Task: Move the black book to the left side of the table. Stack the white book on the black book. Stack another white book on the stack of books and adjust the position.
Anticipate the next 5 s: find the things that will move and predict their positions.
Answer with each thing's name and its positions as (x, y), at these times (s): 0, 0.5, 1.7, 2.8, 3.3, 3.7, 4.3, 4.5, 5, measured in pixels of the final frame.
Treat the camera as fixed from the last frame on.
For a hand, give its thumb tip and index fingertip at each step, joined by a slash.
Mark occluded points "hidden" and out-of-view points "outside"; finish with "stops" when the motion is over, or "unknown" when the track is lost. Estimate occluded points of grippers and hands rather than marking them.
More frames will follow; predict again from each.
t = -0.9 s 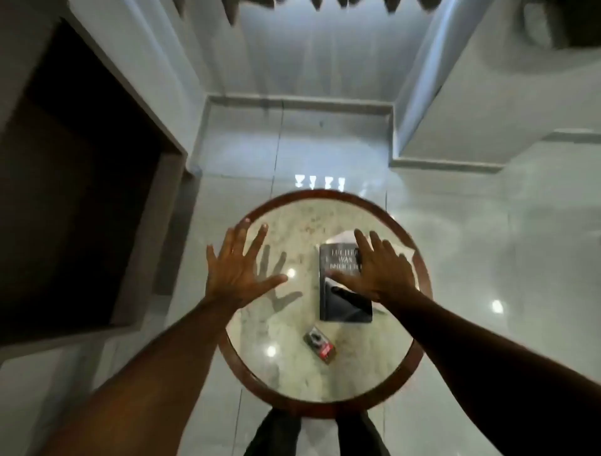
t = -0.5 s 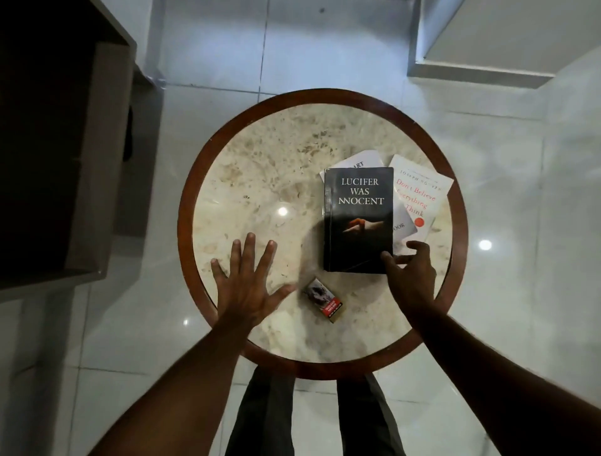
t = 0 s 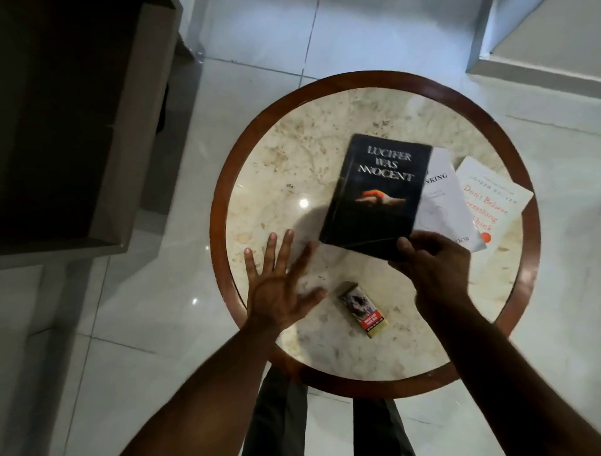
black book (Lucifer Was Innocent): (377, 196) (323, 216) (323, 216) (323, 216) (331, 182) (340, 150) (355, 93) (357, 117) (354, 125)
white book (The Art of Not Overthinking): (441, 202) (441, 202) (325, 160) (301, 150) (316, 139) (330, 129) (355, 111) (353, 135) (352, 141)
white book with red title (Don't Believe Everything You Think): (488, 207) (488, 207) (488, 207) (342, 154) (326, 165) (326, 164) (342, 160) (342, 170) (344, 175)
left hand: (323, 288)/(308, 241) (321, 286)/(305, 239) (322, 288)/(305, 240) (324, 289)/(306, 240) (319, 276)/(296, 233) (301, 157)/(301, 160) (307, 168)/(297, 132) (310, 169)/(295, 125) (306, 180)/(292, 148)
right hand: (400, 242)/(403, 235) (379, 193)/(393, 191) (350, 181)/(362, 176) (354, 188)/(377, 170) (338, 180)/(372, 172) (358, 156)/(362, 165) (380, 167)/(389, 133) (386, 172)/(392, 135) (389, 172)/(392, 145)

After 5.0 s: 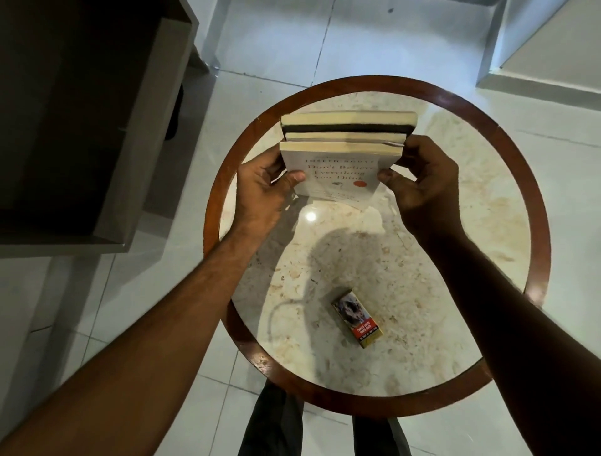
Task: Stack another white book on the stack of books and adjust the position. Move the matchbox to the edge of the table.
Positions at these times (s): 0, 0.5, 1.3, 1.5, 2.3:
black book (Lucifer Was Innocent): (348, 123) (449, 129) (471, 143) stops
white book with red title (Don't Believe Everything You Think): (338, 174) (436, 197) (471, 203) stops
small red and yellow matchbox: (357, 318) (357, 318) (357, 318) (357, 318) (340, 178)
left hand: (299, 177)/(287, 146) (400, 189)/(394, 180) (383, 217)/(363, 181) (327, 275)/(313, 229) (332, 278)/(314, 230)
right hand: (383, 171)/(387, 143) (473, 176)/(480, 173) (496, 209)/(506, 197) (375, 308)/(379, 277) (323, 188)/(348, 155)

